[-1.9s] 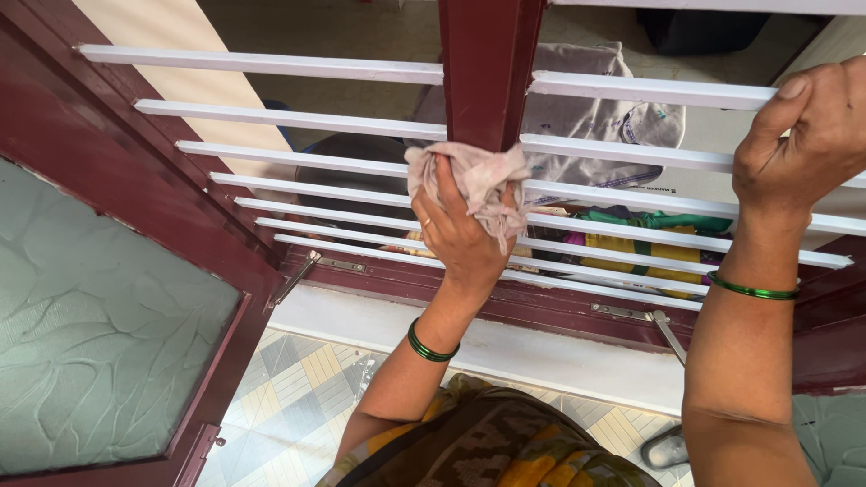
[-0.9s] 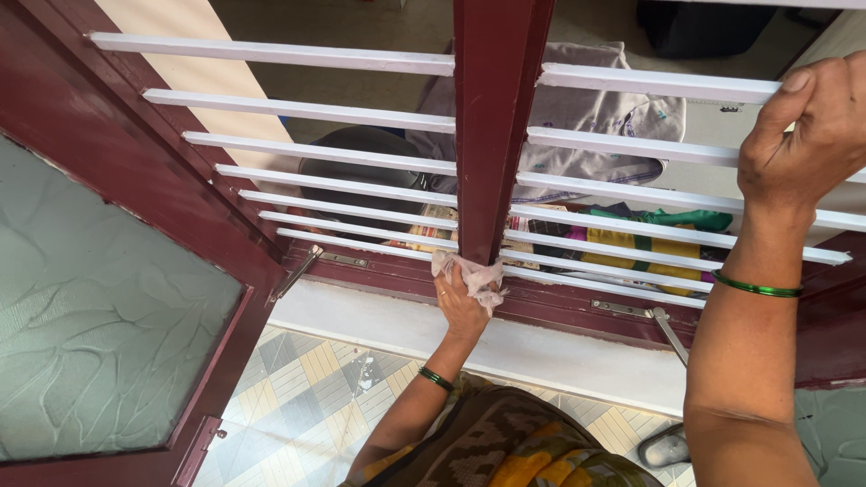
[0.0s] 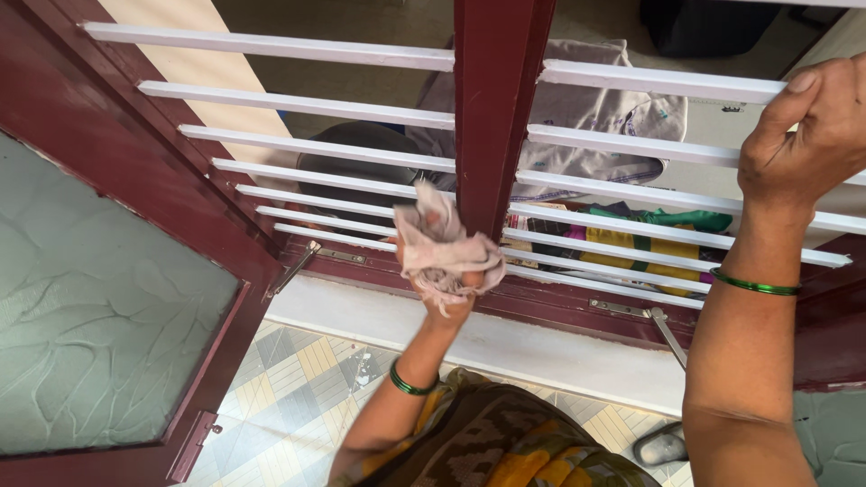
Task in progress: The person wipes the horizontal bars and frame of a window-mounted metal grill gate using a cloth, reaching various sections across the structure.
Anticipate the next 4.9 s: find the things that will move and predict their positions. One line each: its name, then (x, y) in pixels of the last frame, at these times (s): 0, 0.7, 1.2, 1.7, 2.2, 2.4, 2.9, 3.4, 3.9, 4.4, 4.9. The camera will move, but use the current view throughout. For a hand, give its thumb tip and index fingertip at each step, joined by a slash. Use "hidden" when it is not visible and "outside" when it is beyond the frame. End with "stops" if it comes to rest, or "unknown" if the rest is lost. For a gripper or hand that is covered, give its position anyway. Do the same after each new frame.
pale pink cloth: (444, 253) (477, 206) (469, 295) (464, 300) (450, 282) (454, 244) (474, 250) (466, 303) (468, 323) (492, 330) (476, 315)
left hand: (483, 264)/(431, 226) (520, 211)/(453, 179) (489, 309)/(457, 283) (478, 319)/(455, 288) (483, 282)/(427, 257) (507, 237)/(436, 204) (507, 256)/(456, 236) (479, 323)/(456, 292) (483, 339)/(460, 303) (477, 319)/(469, 298) (466, 318)/(474, 303)
right hand: (814, 90)/(786, 112) (827, 102)/(792, 118) (824, 99)/(791, 119) (812, 91)/(786, 112) (816, 92)/(786, 114) (811, 93)/(787, 113) (824, 97)/(795, 118) (804, 97)/(782, 112) (811, 94)/(787, 112) (802, 111)/(785, 118) (764, 128)/(759, 131)

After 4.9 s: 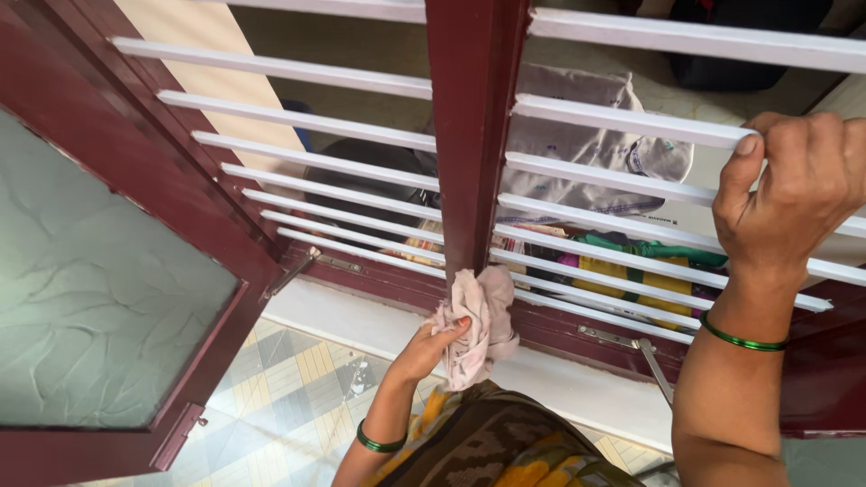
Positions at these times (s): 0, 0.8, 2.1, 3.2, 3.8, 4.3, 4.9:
pale pink cloth: (475, 322) (531, 315) (558, 180) (760, 223) (582, 175) (766, 217) (800, 234)
left hand: (464, 323)/(474, 310) (518, 346)/(548, 318) (403, 140)/(397, 154) (411, 147)/(405, 163) (412, 142)/(409, 152) (398, 135)/(395, 148) (402, 148)/(400, 159)
right hand: (757, 154)/(754, 158) (548, 337)/(572, 291) (532, 221)/(533, 178) (678, 257)/(710, 250) (548, 216)/(539, 173) (709, 252)/(727, 239) (752, 271)/(775, 272)

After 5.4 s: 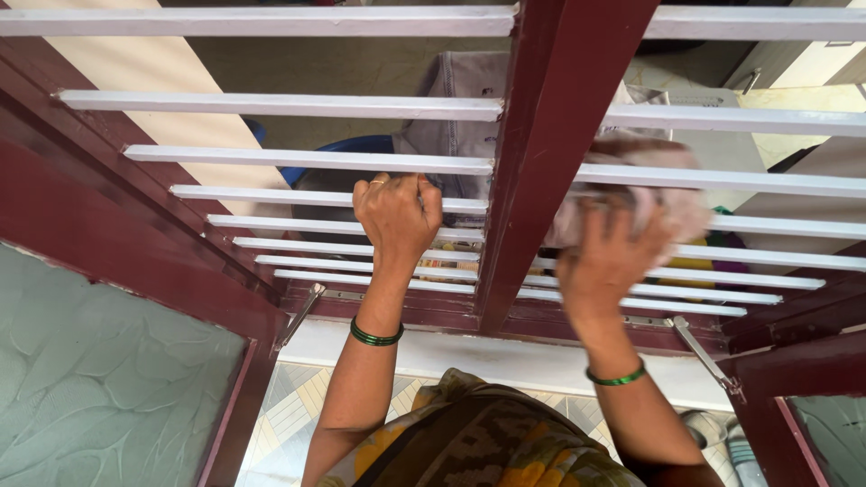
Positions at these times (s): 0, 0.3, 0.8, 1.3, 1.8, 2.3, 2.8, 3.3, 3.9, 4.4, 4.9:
pale pink cloth: (629, 192) (618, 189) (611, 189) (814, 207) (827, 222) (709, 214) (570, 244) (566, 256) (563, 252) (692, 269) (739, 271)
left hand: (423, 180)/(419, 190) (422, 178)/(419, 190) (416, 177)/(413, 189) (407, 178)/(404, 194) (407, 179)/(403, 195) (409, 179)/(407, 195) (401, 174)/(398, 193) (403, 173)/(400, 195) (400, 169)/(398, 185) (393, 177)/(388, 198) (400, 188)/(397, 198)
right hand: (594, 242)/(583, 201) (572, 239)/(567, 195) (591, 223)/(565, 200) (767, 238)/(813, 221) (800, 259)/(832, 238) (636, 240)/(655, 213) (521, 296)/(528, 265) (549, 283)/(585, 230) (566, 272)/(564, 220) (696, 272)/(717, 239) (727, 275)/(766, 258)

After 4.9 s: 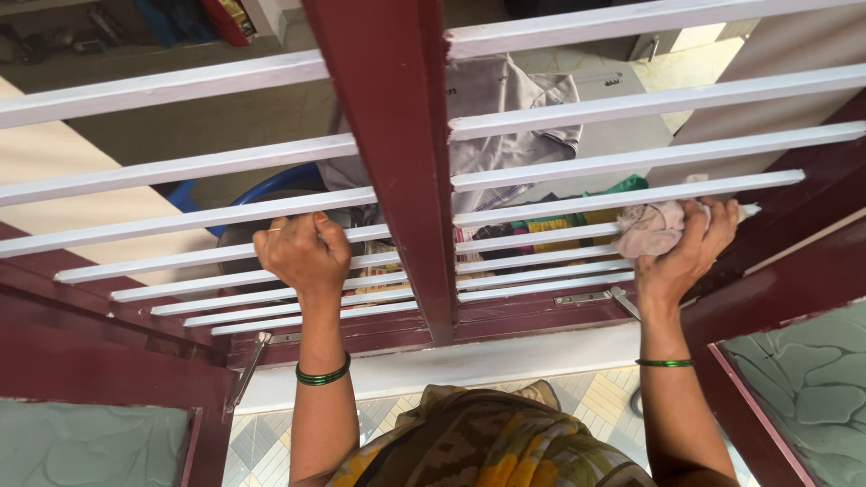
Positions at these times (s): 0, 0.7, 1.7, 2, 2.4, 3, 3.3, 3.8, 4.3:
pale pink cloth: (660, 226) (495, 250) (655, 219) (639, 227) (480, 270) (566, 263) (587, 269) (430, 311) (522, 323)
left hand: (321, 214)/(322, 225) (324, 209)/(327, 219) (311, 209)/(316, 224) (316, 212)/(318, 219) (319, 217)/(321, 222) (270, 225)/(273, 230) (254, 223)/(264, 235) (265, 222)/(273, 242) (260, 223)/(272, 239)
right hand: (651, 231)/(680, 209) (465, 266)/(475, 231) (643, 214)/(667, 203) (604, 229)/(648, 207) (450, 301)/(468, 277) (558, 274)/(573, 247) (574, 280)/(601, 247) (444, 339)/(432, 303) (537, 360)/(529, 324)

